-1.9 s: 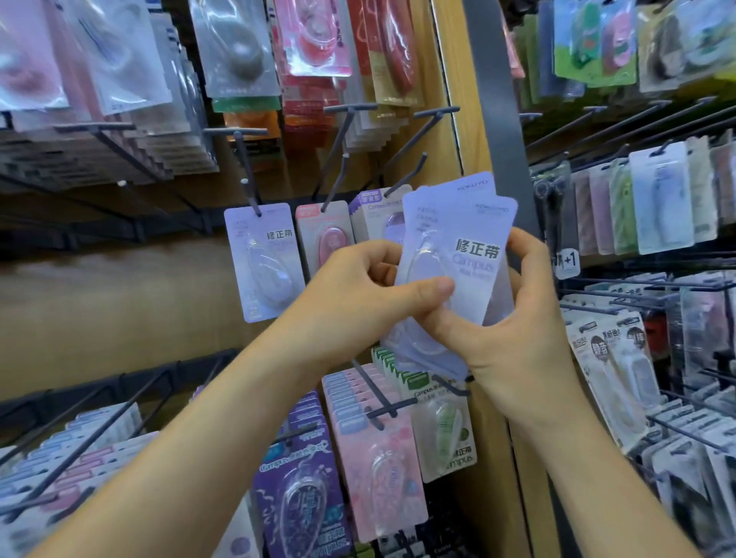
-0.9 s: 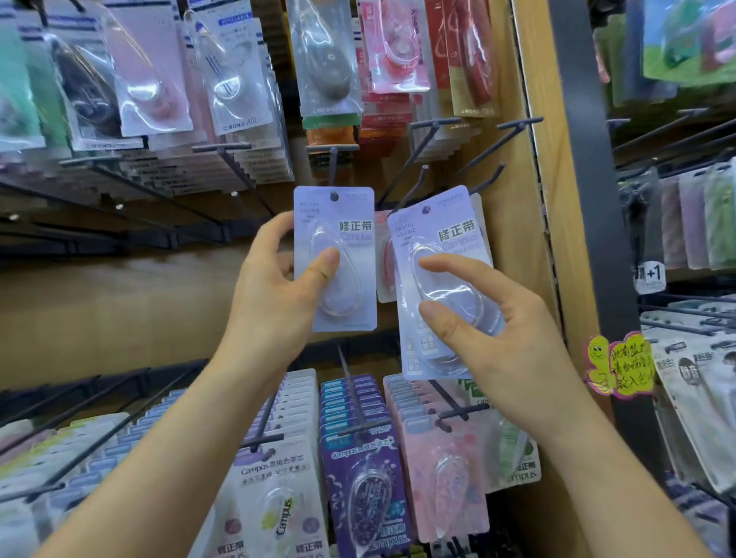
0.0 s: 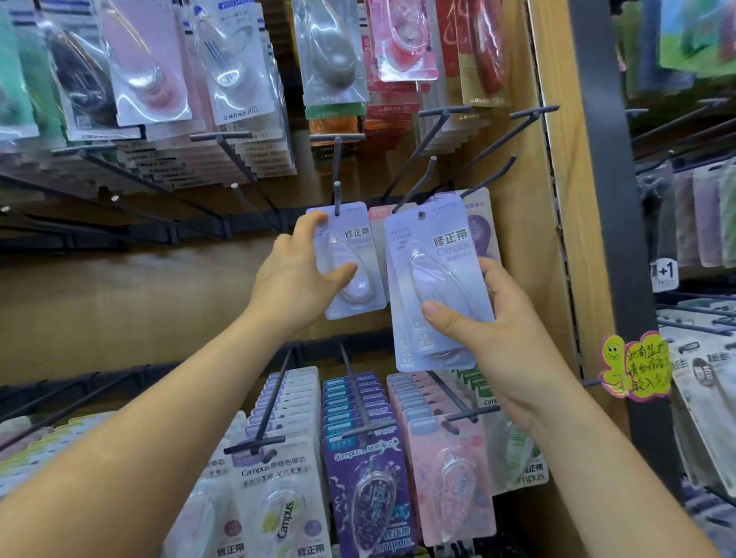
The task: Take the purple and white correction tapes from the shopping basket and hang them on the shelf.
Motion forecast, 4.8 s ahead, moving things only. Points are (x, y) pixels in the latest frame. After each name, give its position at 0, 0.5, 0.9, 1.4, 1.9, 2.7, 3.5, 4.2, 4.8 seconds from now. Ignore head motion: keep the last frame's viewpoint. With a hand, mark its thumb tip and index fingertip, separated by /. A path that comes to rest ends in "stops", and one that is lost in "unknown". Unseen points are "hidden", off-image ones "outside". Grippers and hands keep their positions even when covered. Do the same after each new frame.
lavender correction tape pack: (440, 280) (402, 278) (361, 240) (347, 258) (340, 261) (335, 265) hidden hidden hidden
lavender correction tape pack: (431, 359) (406, 352) (415, 338) (392, 370) (426, 300) (402, 291) (349, 253) (344, 259) (305, 262)
left hand: (351, 261)/(322, 213) (371, 226)/(375, 231) (331, 176)/(334, 174) (320, 191)/(342, 190) (350, 271)/(320, 203) (374, 227)/(385, 222) (329, 165)/(345, 184) (316, 224)/(313, 234) (195, 325)/(208, 339)
right hand: (425, 306)/(437, 263) (404, 328)/(402, 293) (404, 292)/(403, 284) (387, 302)/(387, 334) (429, 291)/(425, 274) (415, 299)/(442, 255) (387, 274)/(374, 276) (372, 277)/(375, 300) (267, 332)/(262, 325)

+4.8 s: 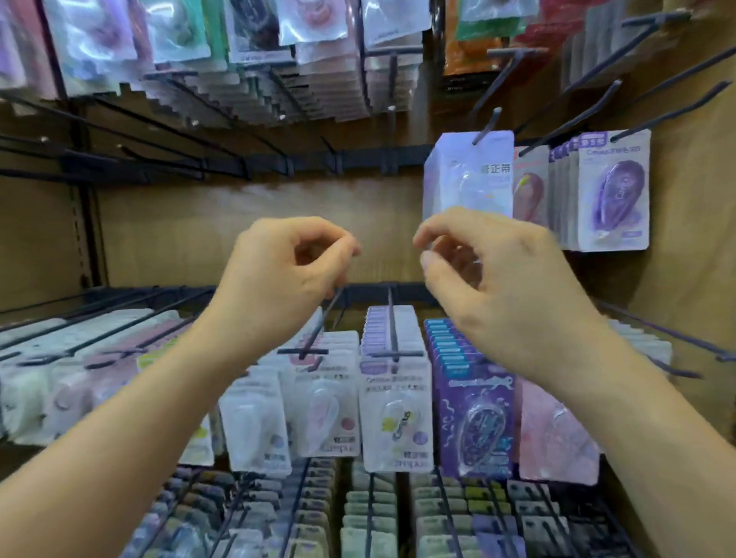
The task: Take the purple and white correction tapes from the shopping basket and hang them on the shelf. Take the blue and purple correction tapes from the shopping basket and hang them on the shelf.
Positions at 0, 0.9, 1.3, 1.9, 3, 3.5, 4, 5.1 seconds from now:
left hand: (350, 241)/(361, 256) outside outside outside outside outside outside outside
right hand: (427, 252)/(417, 247) outside outside outside outside outside outside outside

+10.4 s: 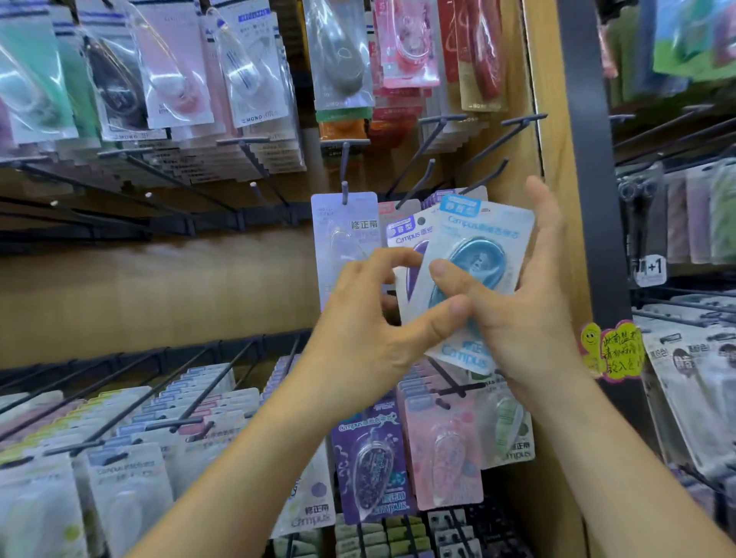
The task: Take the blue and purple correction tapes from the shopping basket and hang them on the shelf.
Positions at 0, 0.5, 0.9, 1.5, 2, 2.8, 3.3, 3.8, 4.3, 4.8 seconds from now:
blue correction tape pack: (469, 280) (432, 234) (315, 229) (245, 259) (237, 243) (242, 240) (260, 244) (261, 254) (279, 257) (290, 255)
blue correction tape pack: hidden (462, 378) (519, 367) (291, 345) (262, 312) (281, 306) (274, 302) (271, 306) (338, 288) (350, 299)
purple correction tape on white card: (411, 255) (486, 286) (546, 272) (331, 310) (306, 284) (322, 269) (314, 266) (312, 273) (374, 262) (389, 272)
left hand: (472, 298)/(435, 267) (423, 261)/(405, 265) (306, 265)/(268, 208) (252, 294)/(225, 236) (237, 269)/(219, 217) (231, 229)/(234, 201) (257, 169)/(262, 178) (247, 209)/(259, 204) (278, 256)/(264, 245) (293, 259)/(284, 257)
right hand: (433, 263)/(518, 180) (453, 293)/(465, 213) (516, 298)/(579, 190) (306, 350)/(316, 266) (265, 303)/(288, 247) (292, 266)/(295, 238) (281, 269)/(292, 232) (277, 276)/(300, 240) (339, 270)/(368, 226) (360, 284)/(394, 230)

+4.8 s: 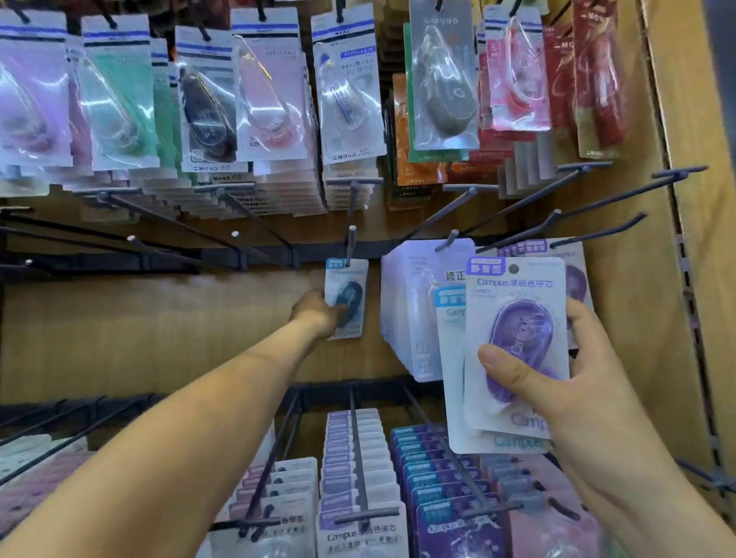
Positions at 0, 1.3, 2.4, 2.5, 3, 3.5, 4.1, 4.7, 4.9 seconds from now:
blue correction tape pack: (454, 368) (362, 305) (348, 301) (349, 300) (354, 303) stops
purple correction tape on white card: (517, 343) (448, 354) (512, 338) (518, 336) (487, 325) (595, 294) (612, 300) (601, 291) (565, 292)
left hand: (349, 302)/(339, 299) (330, 269)/(341, 231) (348, 309)/(333, 288) (348, 310)/(332, 286) (392, 276)/(408, 276) (661, 348)/(645, 231) (669, 322)/(635, 237) (637, 263)/(627, 250) (624, 293)/(587, 247)
right hand: (487, 358)/(513, 290) (406, 365)/(407, 340) (529, 332)/(518, 318) (536, 335)/(522, 317) (523, 362)/(526, 367) (640, 362)/(599, 352) (690, 357)/(734, 288) (702, 328)/outside (674, 349)/(653, 294)

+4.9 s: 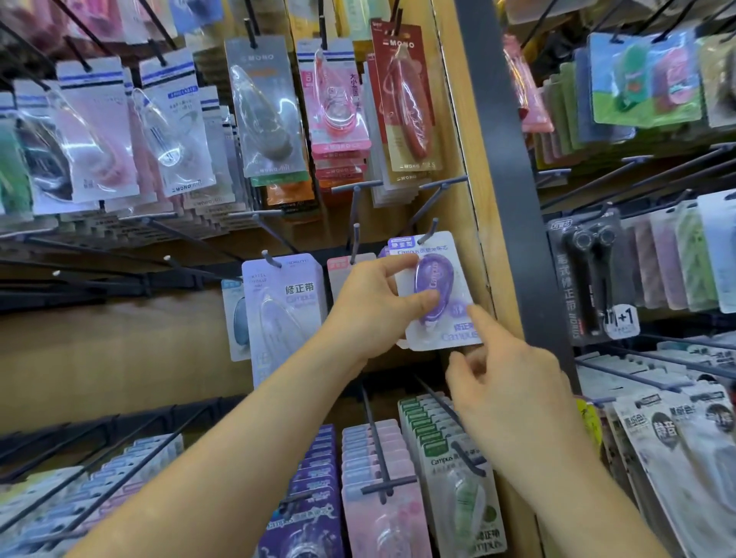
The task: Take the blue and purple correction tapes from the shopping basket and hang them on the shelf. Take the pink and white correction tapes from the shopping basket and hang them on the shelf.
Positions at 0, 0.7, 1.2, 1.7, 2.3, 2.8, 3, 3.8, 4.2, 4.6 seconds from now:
purple correction tape on white card: (437, 290) (420, 288) (420, 288) hidden hidden hidden hidden hidden hidden hidden
left hand: (438, 292)/(420, 251) (400, 331)/(398, 292) outside unknown
right hand: (451, 342)/(444, 293) (409, 416)/(389, 406) outside unknown

